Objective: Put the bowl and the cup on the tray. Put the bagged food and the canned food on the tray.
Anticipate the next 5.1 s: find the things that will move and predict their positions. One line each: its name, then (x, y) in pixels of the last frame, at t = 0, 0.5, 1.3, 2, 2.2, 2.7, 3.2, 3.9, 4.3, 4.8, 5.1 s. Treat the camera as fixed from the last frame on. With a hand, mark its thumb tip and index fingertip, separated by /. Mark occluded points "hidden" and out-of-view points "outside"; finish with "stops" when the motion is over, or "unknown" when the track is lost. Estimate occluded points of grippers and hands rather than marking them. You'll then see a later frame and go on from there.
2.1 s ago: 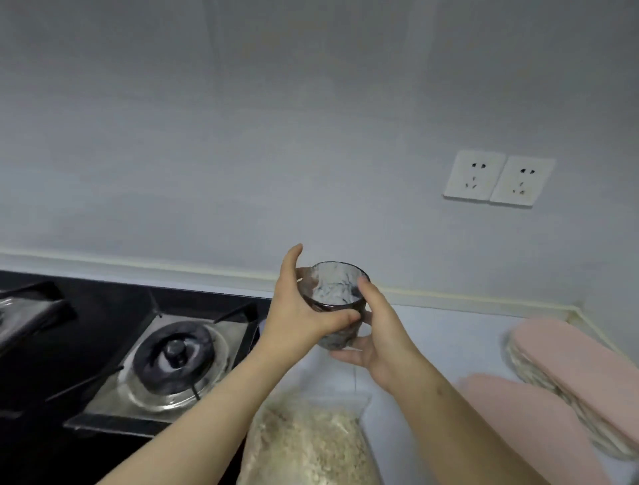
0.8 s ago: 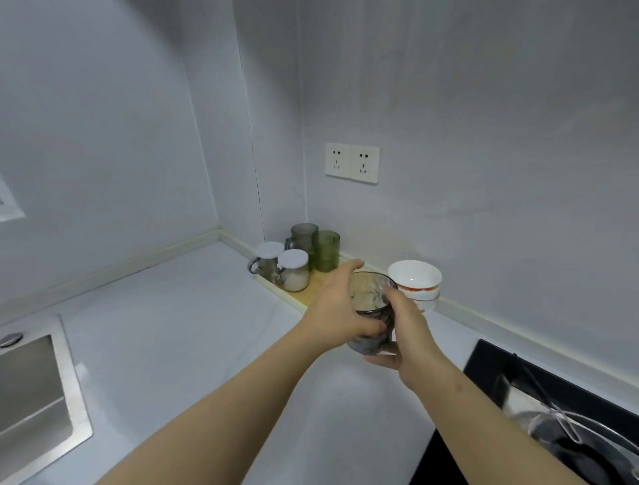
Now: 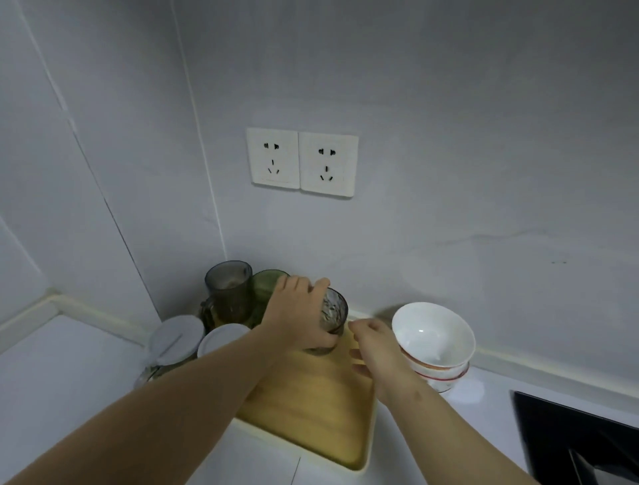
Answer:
small gray glass cup: (326, 319) (321, 313) (314, 305) stops
left hand: (342, 333)/(328, 276) (334, 324)/(321, 280) (558, 397)/(570, 381) unknown
right hand: (349, 326)/(349, 329) (339, 325)/(339, 325) (611, 410)/(598, 411) unknown

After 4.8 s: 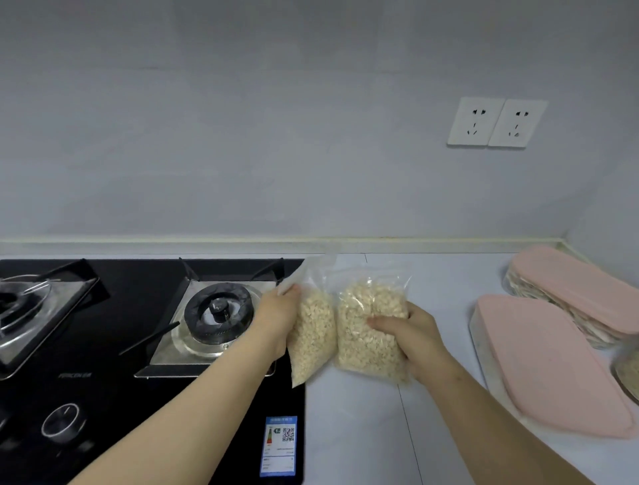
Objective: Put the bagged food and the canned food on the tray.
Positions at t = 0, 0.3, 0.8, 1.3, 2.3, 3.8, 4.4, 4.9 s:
clear bag of oats: (310, 328) (205, 263) outside outside outside outside outside outside
clear bag of oats: (371, 325) (286, 258) outside outside outside outside outside outside
left hand: (295, 285)/(309, 289) (192, 226)/(215, 227) outside outside outside outside outside outside
right hand: (364, 322)/(372, 307) (279, 238)/(295, 227) outside outside outside outside outside outside

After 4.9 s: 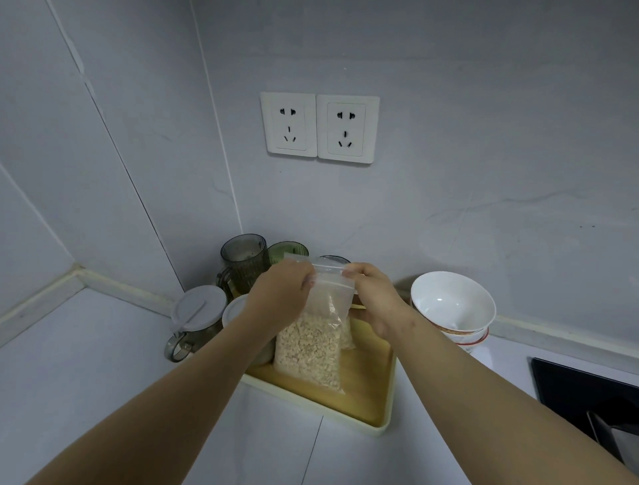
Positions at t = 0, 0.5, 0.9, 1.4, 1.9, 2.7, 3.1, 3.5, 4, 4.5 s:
left hand: (308, 269)/(308, 275) (329, 268)/(331, 237) (607, 385)/outside unknown
right hand: (342, 274)/(340, 274) (374, 279)/(377, 275) outside/(630, 371) unknown

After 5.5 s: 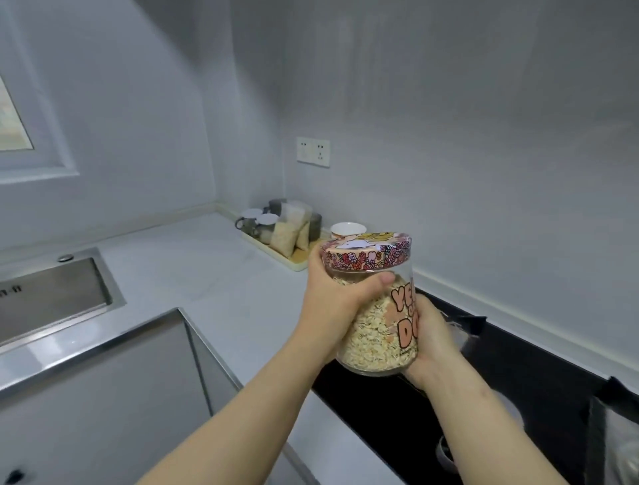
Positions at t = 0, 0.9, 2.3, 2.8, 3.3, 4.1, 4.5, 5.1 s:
oat jar with cartoon lid: (372, 305) (312, 251) (327, 259) (320, 250) stops
left hand: (398, 284)/(349, 239) (316, 232)/(305, 214) (324, 253)/(326, 234) (307, 232)/(300, 219) (343, 260)/(344, 256) outside unknown
right hand: (397, 291)/(369, 293) (322, 228)/(311, 228) (335, 231)/(328, 229) (334, 237)/(334, 240) (364, 273)/(360, 274) outside unknown

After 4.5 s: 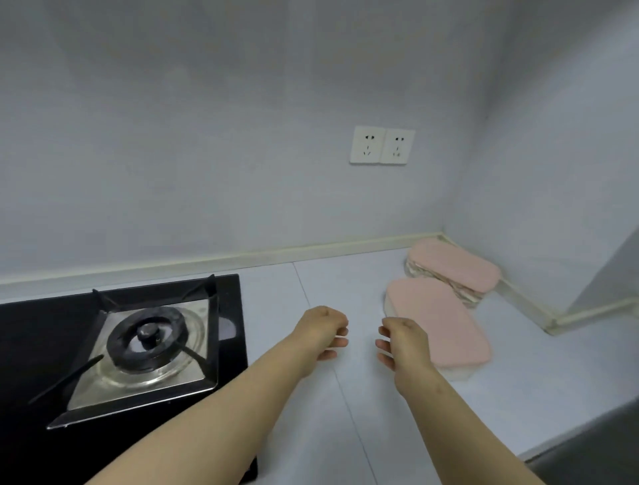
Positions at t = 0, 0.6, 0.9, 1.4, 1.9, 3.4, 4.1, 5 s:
pink-lidded food container: (439, 325) (434, 314) (428, 306) (379, 268) (118, 291) hidden hidden hidden
left hand: (343, 317)/(345, 320) (405, 282)/(385, 264) (402, 278)/(382, 271) (336, 263)/(321, 260) (28, 308)/(29, 320) unknown
right hand: (387, 324)/(382, 324) (451, 334)/(475, 328) (446, 323)/(469, 336) (409, 269)/(414, 256) (186, 261)/(187, 248) unknown

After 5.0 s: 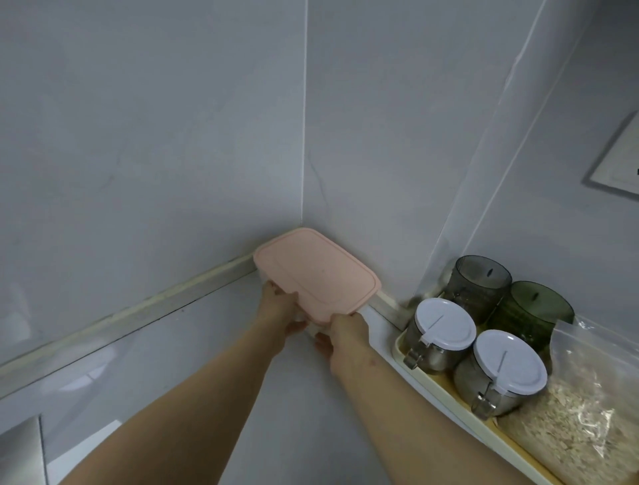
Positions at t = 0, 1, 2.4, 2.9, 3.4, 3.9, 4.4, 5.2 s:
pink-lidded food container: (316, 276) (297, 266) stops

